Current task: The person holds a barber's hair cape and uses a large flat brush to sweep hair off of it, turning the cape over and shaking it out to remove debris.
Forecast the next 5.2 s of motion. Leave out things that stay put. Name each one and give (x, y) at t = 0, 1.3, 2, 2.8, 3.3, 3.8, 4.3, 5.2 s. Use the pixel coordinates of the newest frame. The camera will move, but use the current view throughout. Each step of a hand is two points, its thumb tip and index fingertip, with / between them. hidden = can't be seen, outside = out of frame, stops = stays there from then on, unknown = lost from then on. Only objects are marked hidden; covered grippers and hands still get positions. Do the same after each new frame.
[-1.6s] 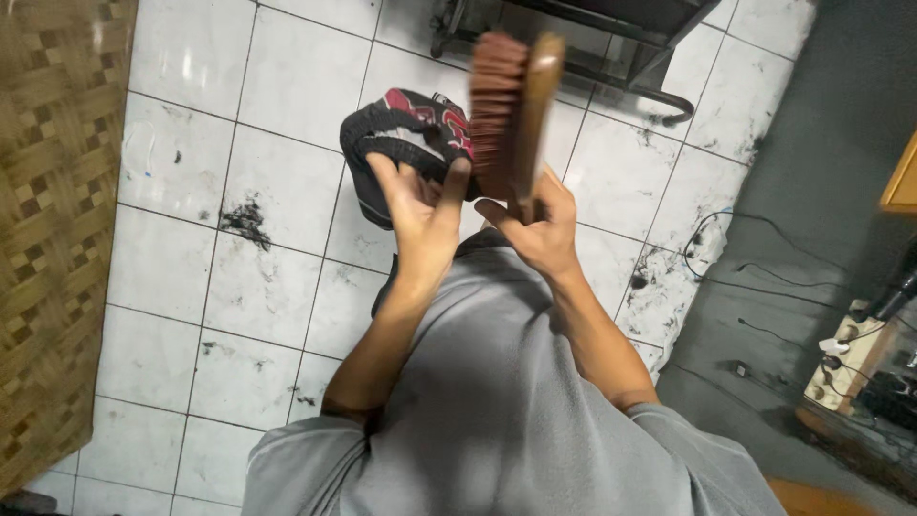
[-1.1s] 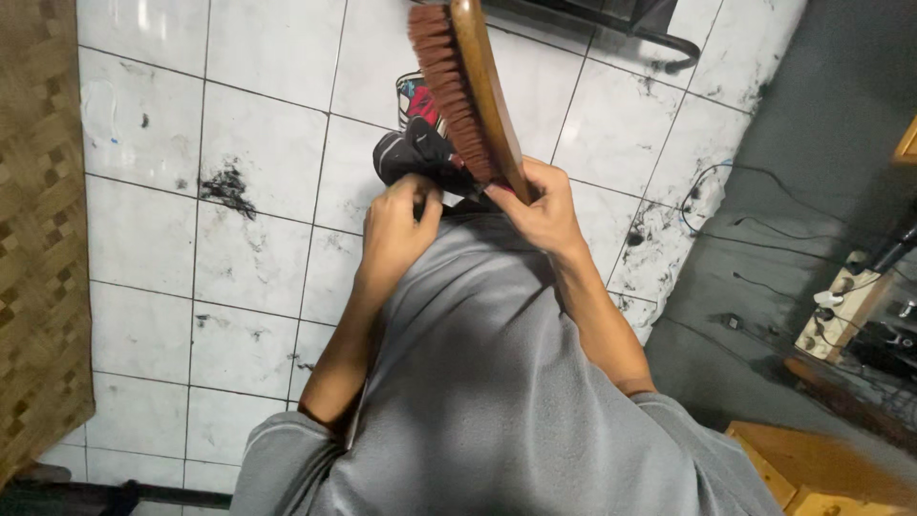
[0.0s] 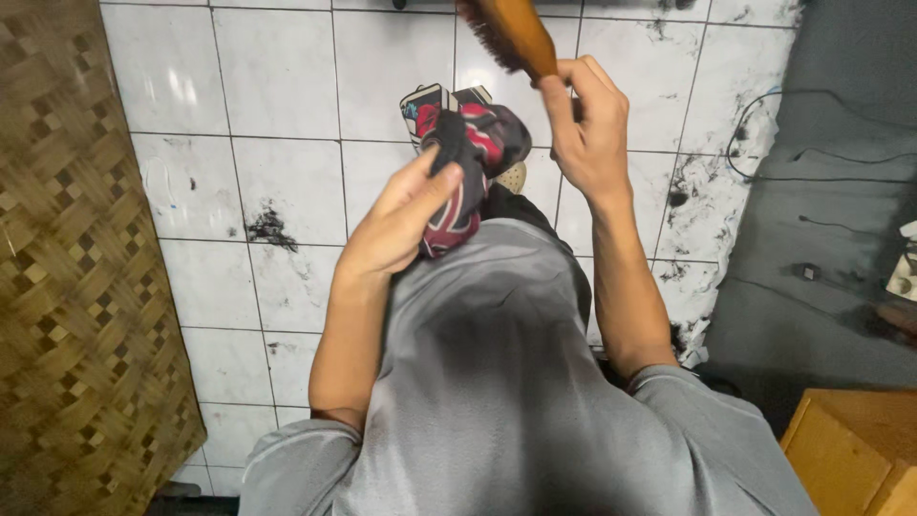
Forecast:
colorful printed barber cape: (461, 158) (317, 220) (293, 223) (295, 161) (280, 139) (264, 131) (305, 113) (400, 131)
large wooden brush: (513, 32) (450, 137) (441, 157) (452, 75) (464, 159) (454, 38) (485, 2) (496, 75)
left hand: (463, 179)/(483, 155) (269, 336)/(276, 216) (247, 253)/(198, 118) (181, 107)/(27, 41) (228, 92)/(41, 44) (346, 99)/(281, 27) (278, 111)/(196, 62) (443, 197)/(405, 142)
right hand: (545, 86)/(544, 84) (475, 159)/(486, 165) (463, 168)/(477, 181) (488, 121)/(494, 142) (473, 169)/(484, 173) (476, 164)/(451, 150) (518, 104)/(510, 127) (450, 242)/(463, 178)

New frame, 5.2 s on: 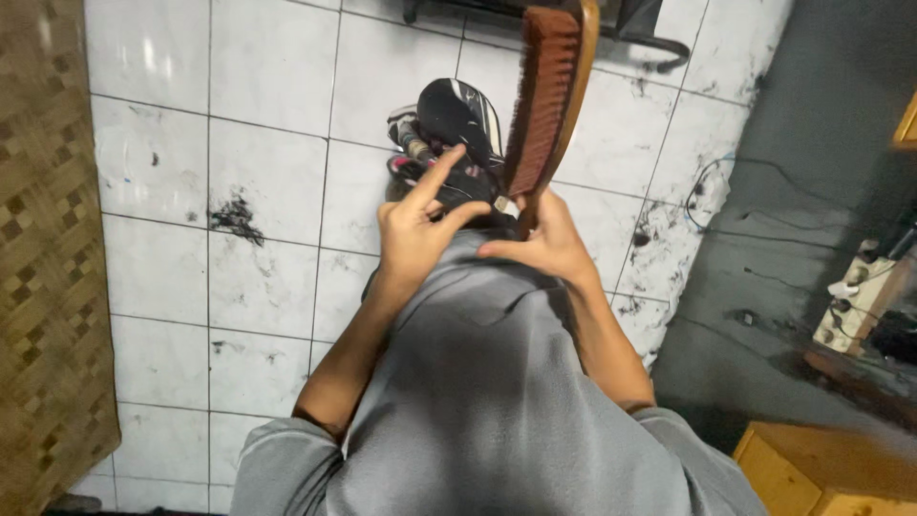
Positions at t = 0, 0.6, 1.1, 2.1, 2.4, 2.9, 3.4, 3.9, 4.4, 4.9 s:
colorful printed barber cape: (451, 136) (455, 177) (525, 86) (474, 159) (547, 124) (457, 162) (498, 184) (486, 170) (487, 194) (470, 242)
large wooden brush: (552, 100) (542, 107) (815, 187) (642, 96) (842, 237) (530, 229) (665, 141) (539, 227) (627, 201) (563, 248)
left hand: (479, 204)/(454, 147) (332, 161)/(329, 116) (295, 119)/(253, 57) (306, 99)/(305, 68) (293, 51)/(237, 1) (401, 260)/(399, 246) (369, 146)/(377, 120) (391, 252)/(407, 226) (389, 281)/(399, 240) (396, 270)/(388, 281)
right hand: (482, 247)/(501, 189) (586, 183)/(596, 158) (671, 145)/(698, 104) (643, 152)/(648, 119) (745, 150)/(791, 99) (540, 272)/(548, 265) (650, 197)/(659, 186) (567, 275)/(568, 265) (616, 266)/(599, 267) (577, 298)/(586, 313)

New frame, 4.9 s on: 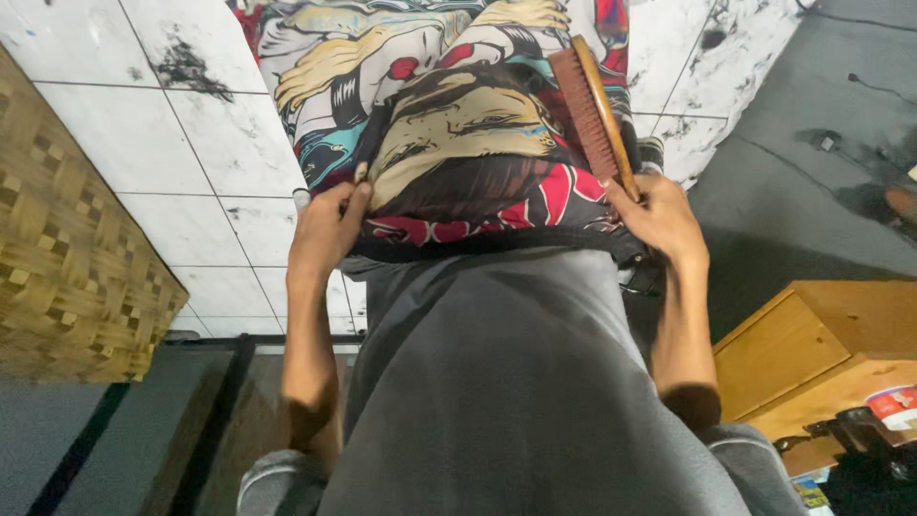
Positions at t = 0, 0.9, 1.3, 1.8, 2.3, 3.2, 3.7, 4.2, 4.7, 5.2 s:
colorful printed barber cape: (458, 129) (443, 135) (477, 146) (504, 118) (493, 91) (620, 45) (511, 107) (516, 145) (551, 117) (620, 102)
large wooden brush: (593, 115) (577, 68) outside outside outside outside (689, 97) outside outside outside
left hand: (364, 189)/(360, 201) (340, 177)/(345, 176) (319, 152)/(275, 88) (181, 110)/(181, 95) (202, 95)/(217, 99) (360, 45)/(371, 50) (537, 270)/(557, 212) (539, 274)/(556, 262) (457, 187)/(463, 162) (465, 92)/(470, 79)
right hand: (610, 189)/(621, 204) (572, 153)/(580, 152) (732, 54)/(740, 65) (865, 109)/(884, 107) (818, 137)/(844, 101) (848, 67)/(839, 72) (550, 198)/(540, 199) (571, 163)/(642, 113) (729, 68)/(754, 66) (862, 170)/(859, 213)

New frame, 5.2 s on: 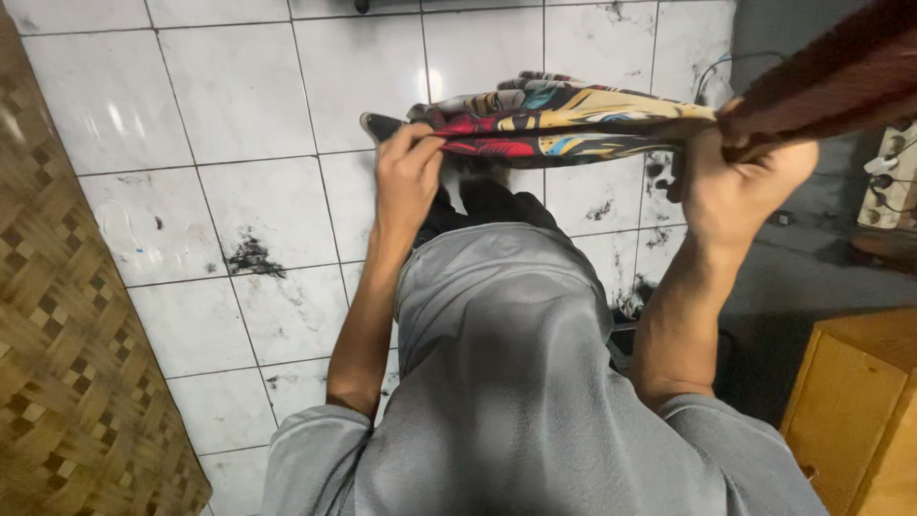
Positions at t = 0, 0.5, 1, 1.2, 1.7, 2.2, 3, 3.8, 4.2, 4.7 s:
colorful printed barber cape: (545, 126) (539, 132) (531, 131) (551, 132) (566, 146) (544, 126) (516, 130) (505, 131) (519, 129) (507, 143)
large wooden brush: (831, 79) (858, 129) (849, 86) (856, 100) (871, 126) (882, 104) (852, 77) (809, 63) (860, 89) (869, 127)
left hand: (441, 153)/(443, 143) (418, 141)/(420, 139) (458, 157)/(448, 148) (504, 174)/(488, 137) (523, 157)/(518, 134) (376, 97)/(380, 81) (299, 127)/(301, 103) (359, 197)/(347, 187) (297, 133)/(297, 117) (352, 149)/(279, 123)
right hand: (714, 124)/(721, 146) (742, 145)/(766, 180) (721, 132)/(740, 145) (717, 139)/(747, 167) (706, 167)/(743, 191) (776, 145)/(787, 171) (764, 135)/(772, 140) (744, 131)/(750, 132) (778, 123)/(788, 143) (759, 139)/(776, 157)

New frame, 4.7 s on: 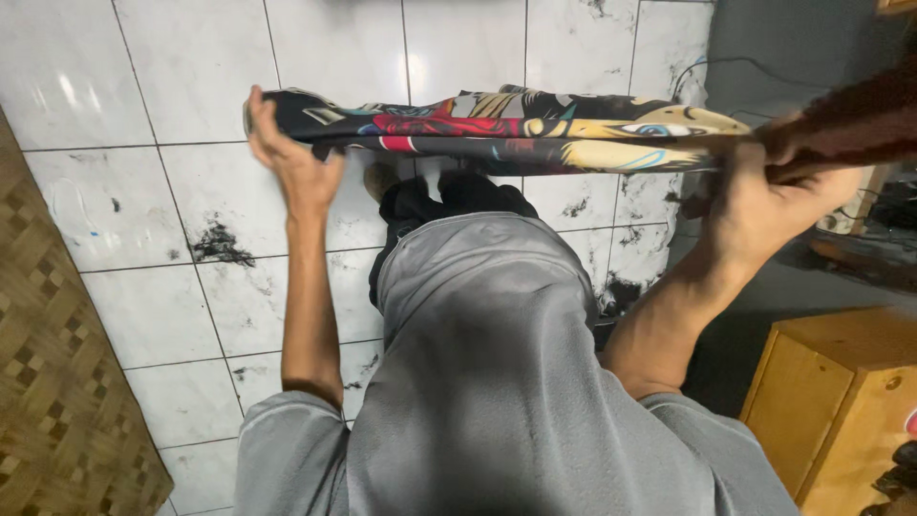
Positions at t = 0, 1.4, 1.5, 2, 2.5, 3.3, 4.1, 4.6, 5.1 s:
colorful printed barber cape: (502, 132) (508, 75) (465, 31) (390, 114) (203, 215) (185, 240) (143, 281) (218, 197) (228, 288)
large wooden brush: (857, 126) (574, 20) (439, 45) (465, 50) (479, 148) (490, 147) (466, 158) (337, 148) (419, 74)
left hand: (340, 135)/(264, 104) (543, 106)/(529, 120) (486, 109)/(479, 114) (355, 167)/(355, 155) (80, 344)/(86, 296) (67, 377)/(68, 347) (46, 371)/(96, 324) (203, 202)/(175, 182) (22, 384)/(100, 335)
right hand: (751, 135)/(767, 154) (581, 148)/(518, 171) (465, 141)/(448, 145) (503, 111)/(475, 146) (490, 159)/(509, 167) (499, 155)/(519, 163) (478, 162)/(500, 164) (445, 198)/(464, 233) (460, 105)/(472, 130)

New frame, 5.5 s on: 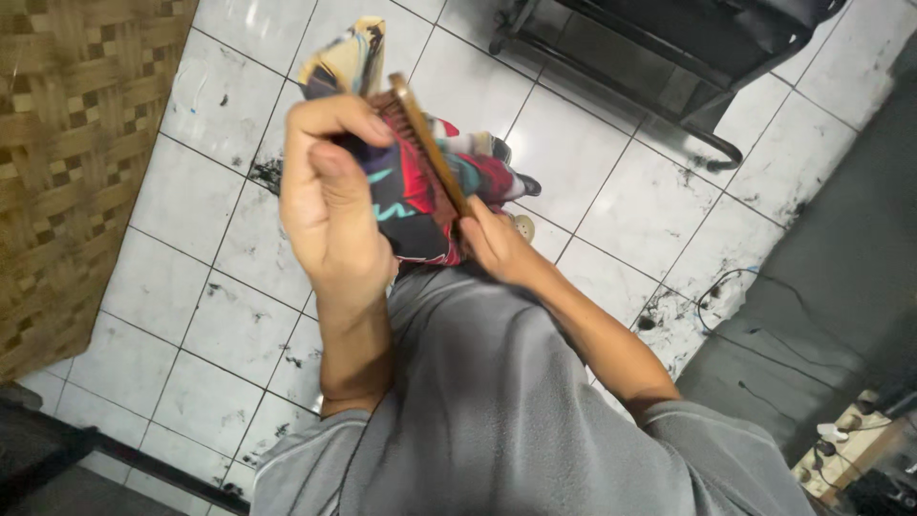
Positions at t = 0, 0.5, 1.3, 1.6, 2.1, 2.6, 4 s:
colorful printed barber cape: (408, 172) (409, 194) (405, 182) (428, 139) (465, 152) (439, 104) (413, 35)
large wooden brush: (426, 148) (507, 102) (510, 109) (437, 134) (621, 89) (525, 212) hidden
left hand: (345, 152)/(389, 156) (384, 170)/(401, 132) (408, 203)/(387, 138) (436, 159)/(392, 74) (436, 133)/(398, 47) (425, 75)/outside (537, 44)/outside
right hand: (468, 224)/(466, 217) (539, 173)/(521, 191) (541, 180)/(526, 202) (479, 219)/(471, 211) (608, 169)/(586, 187) (549, 241)/(558, 245) (485, 200)/(484, 203)

